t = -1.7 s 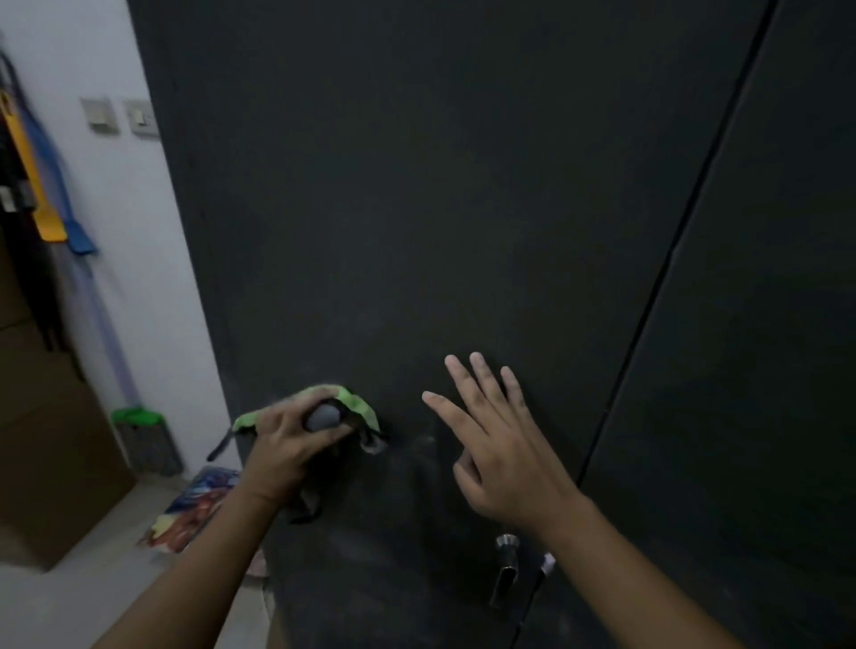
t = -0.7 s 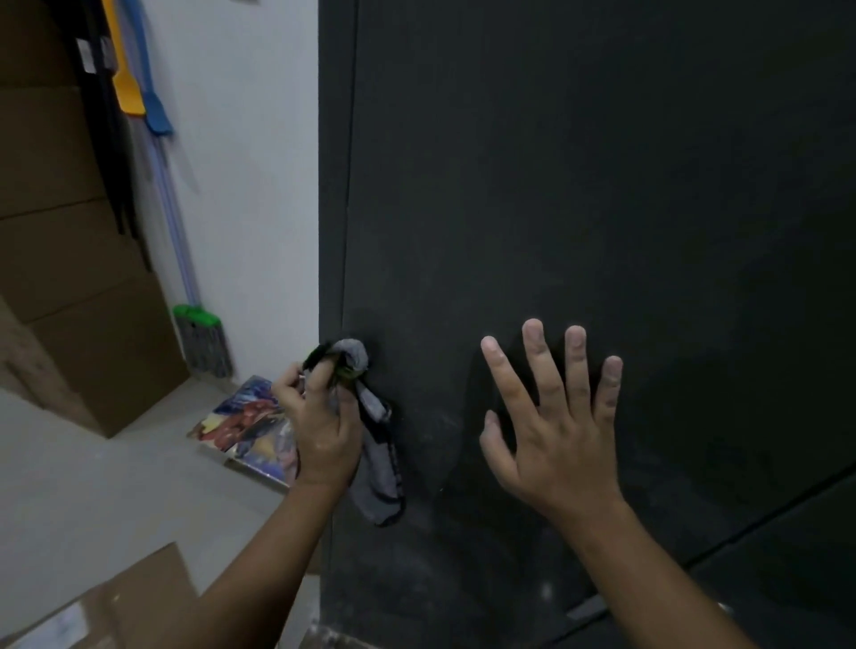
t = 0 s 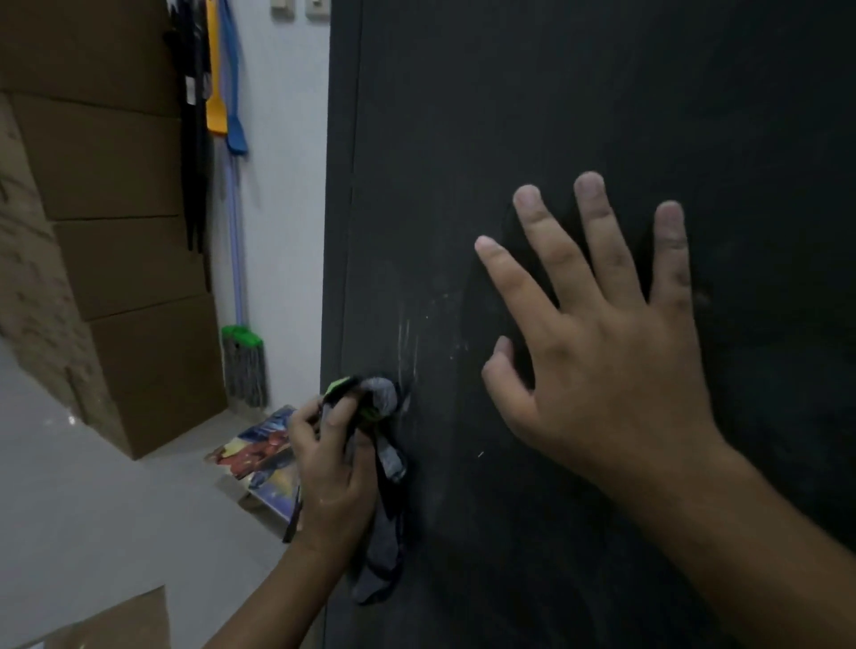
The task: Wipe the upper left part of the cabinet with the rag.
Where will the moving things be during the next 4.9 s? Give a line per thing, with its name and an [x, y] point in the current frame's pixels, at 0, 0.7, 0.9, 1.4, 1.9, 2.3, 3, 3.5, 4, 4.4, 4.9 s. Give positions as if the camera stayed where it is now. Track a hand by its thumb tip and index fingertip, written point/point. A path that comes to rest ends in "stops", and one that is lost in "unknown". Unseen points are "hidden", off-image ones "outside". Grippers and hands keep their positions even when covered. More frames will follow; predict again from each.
green and gray rag: [374, 462] [586, 416] [632, 412] [587, 368] outside [723, 504] outside [740, 480] [433, 512] [457, 381] [343, 414]
left hand: [356, 425]/[358, 388] [605, 343]/[576, 306] [633, 362]/[663, 300] [477, 321]/[480, 217] [513, 341]/[488, 222] [517, 345]/[490, 222] [518, 373]/[499, 238] [479, 373]/[496, 265] [366, 393]/[386, 322] [329, 371]/[316, 309] [304, 390]/[327, 373]
right hand: [508, 336]/[502, 237] [533, 464]/[595, 332] [628, 439]/[643, 346] [605, 373]/[573, 315] outside [749, 510]/[688, 479] outside [761, 530]/[726, 417] [433, 550]/[408, 510] [465, 393]/[440, 367] [355, 431]/[333, 412]

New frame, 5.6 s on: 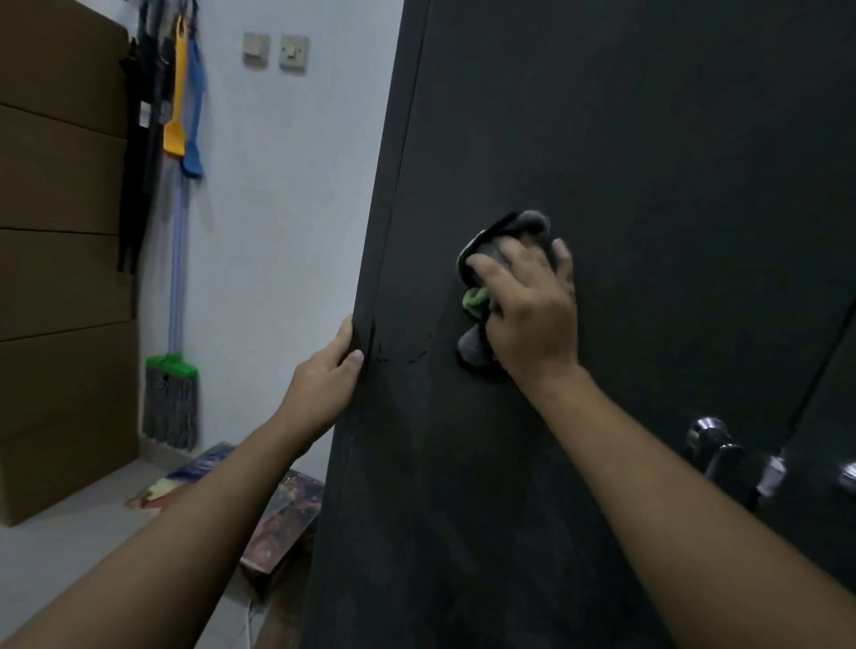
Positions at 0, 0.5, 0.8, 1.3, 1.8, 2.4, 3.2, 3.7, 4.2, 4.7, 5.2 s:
green and gray rag: [492, 281] [496, 398] [679, 322] [835, 394] outside outside outside outside outside outside outside
left hand: [358, 346]/[356, 307] [398, 349]/[364, 304] [499, 350]/[468, 280] [770, 404]/[798, 321] [850, 437]/outside outside outside outside outside outside outside
right hand: [501, 282]/[479, 261] [512, 406]/[483, 396] [702, 330]/[659, 309] outside/[818, 376] outside outside outside outside outside outside outside/[789, 643]

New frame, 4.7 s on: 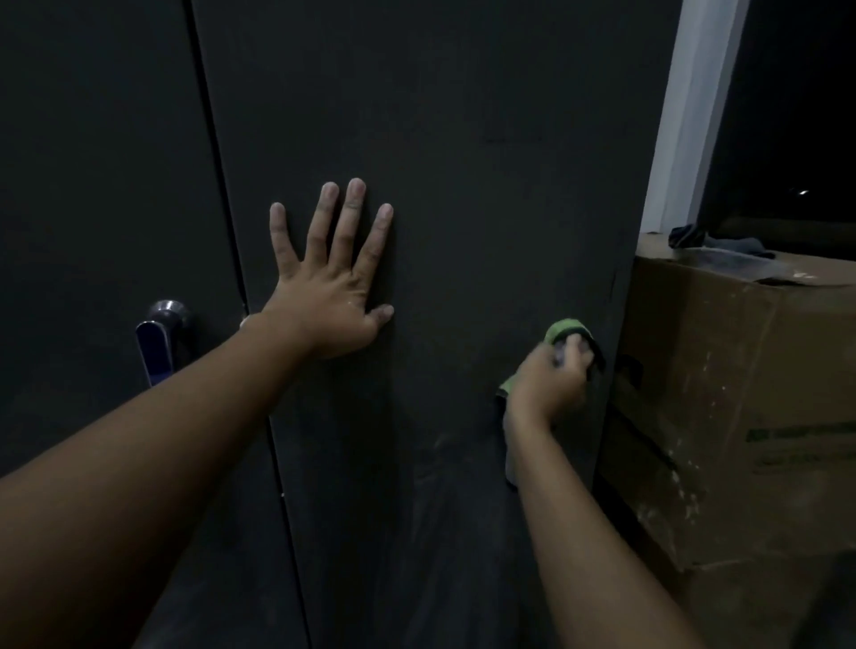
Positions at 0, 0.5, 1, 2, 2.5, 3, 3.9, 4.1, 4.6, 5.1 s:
green and gray rag: [551, 375] [384, 455] [325, 404] [349, 435] [348, 434] [270, 377] outside outside [61, 408] outside
left hand: [398, 306]/[380, 202] [400, 306]/[381, 198] [276, 298]/[322, 247] [132, 377]/[176, 296] [151, 392]/[187, 310] [153, 399]/[182, 309] outside outside [130, 407]/[110, 342] outside
right hand: [551, 349]/[578, 335] [372, 471]/[354, 463] [305, 399]/[292, 391] [324, 417]/[321, 427] [324, 407]/[323, 411] [271, 329]/[261, 320] outside outside [48, 256]/[47, 191] [36, 295]/[6, 282]

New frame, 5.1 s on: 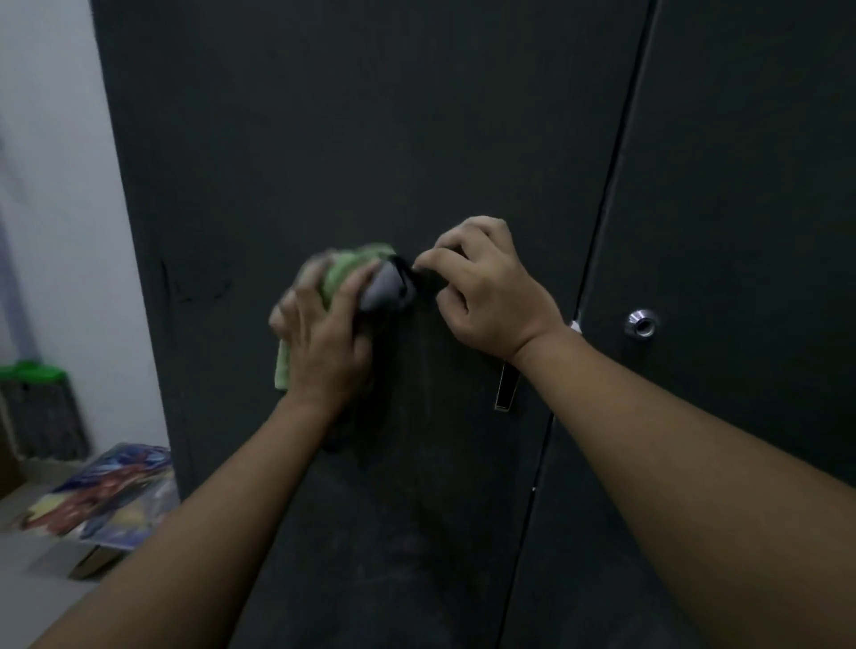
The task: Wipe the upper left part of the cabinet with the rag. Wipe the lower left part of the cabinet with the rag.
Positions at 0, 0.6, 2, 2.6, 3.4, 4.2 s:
green and gray rag: [348, 301] [408, 406] [394, 373] [252, 430] [202, 483] [193, 437]
left hand: [366, 314]/[363, 258] [459, 417]/[469, 381] [417, 380]/[425, 332] [254, 434]/[248, 381] [197, 484]/[202, 437] [180, 414]/[183, 376]
right hand: [452, 276]/[425, 262] [466, 283]/[479, 306] [501, 359]/[491, 374] [419, 485]/[472, 412] [368, 507]/[374, 424] [373, 513]/[371, 431]

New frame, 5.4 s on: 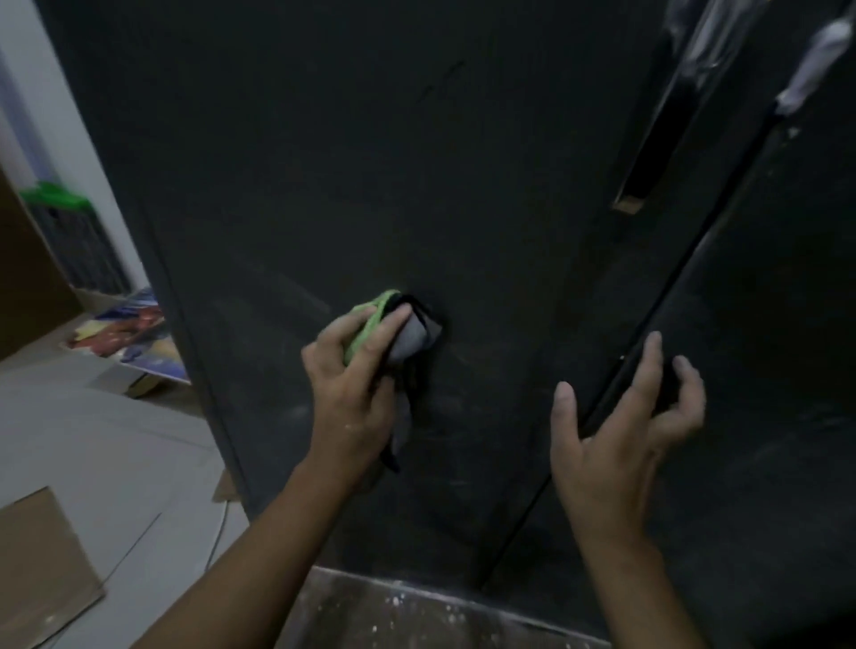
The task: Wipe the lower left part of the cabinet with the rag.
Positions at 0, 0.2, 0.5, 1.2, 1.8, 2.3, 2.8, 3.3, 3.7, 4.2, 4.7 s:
green and gray rag: [395, 351] [446, 356] [581, 374] [695, 346] [730, 338] [827, 441] outside outside outside outside outside
left hand: [375, 355]/[391, 304] [434, 342]/[420, 277] [582, 397]/[605, 345] [690, 326]/[737, 285] [711, 311]/[783, 265] [845, 472]/outside [787, 423]/[846, 381] [793, 422]/[840, 382] outside outside outside
right hand: [567, 386]/[654, 344] [576, 401]/[667, 363] [589, 437]/[648, 367] [704, 452]/[778, 400] [675, 468]/[781, 392] [746, 445]/[851, 434] outside outside outside outside outside

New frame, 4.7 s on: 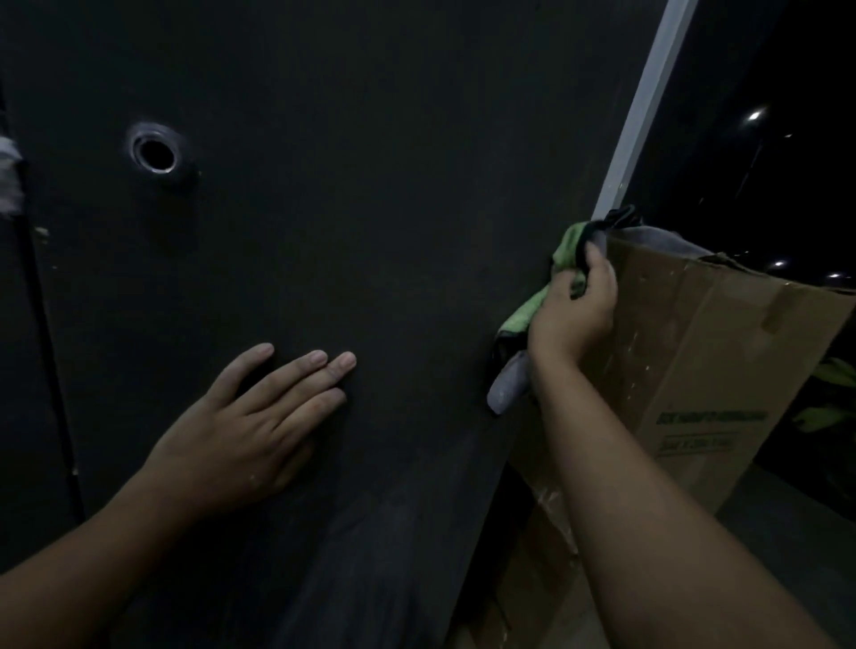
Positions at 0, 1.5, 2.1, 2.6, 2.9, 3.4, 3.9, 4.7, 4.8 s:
green and gray rag: [552, 305] [409, 493] [360, 467] [296, 539] [272, 481] [177, 579] outside outside outside
left hand: [314, 426]/[330, 372] [313, 426]/[331, 380] [310, 418]/[331, 380] [216, 443]/[273, 401] [91, 456]/[173, 400] [20, 511]/[121, 431] outside outside outside
right hand: [573, 273]/[586, 244] [423, 473]/[452, 436] [372, 465]/[380, 430] [302, 519]/[283, 490] [292, 474]/[299, 430] [194, 559]/[165, 530] outside outside outside

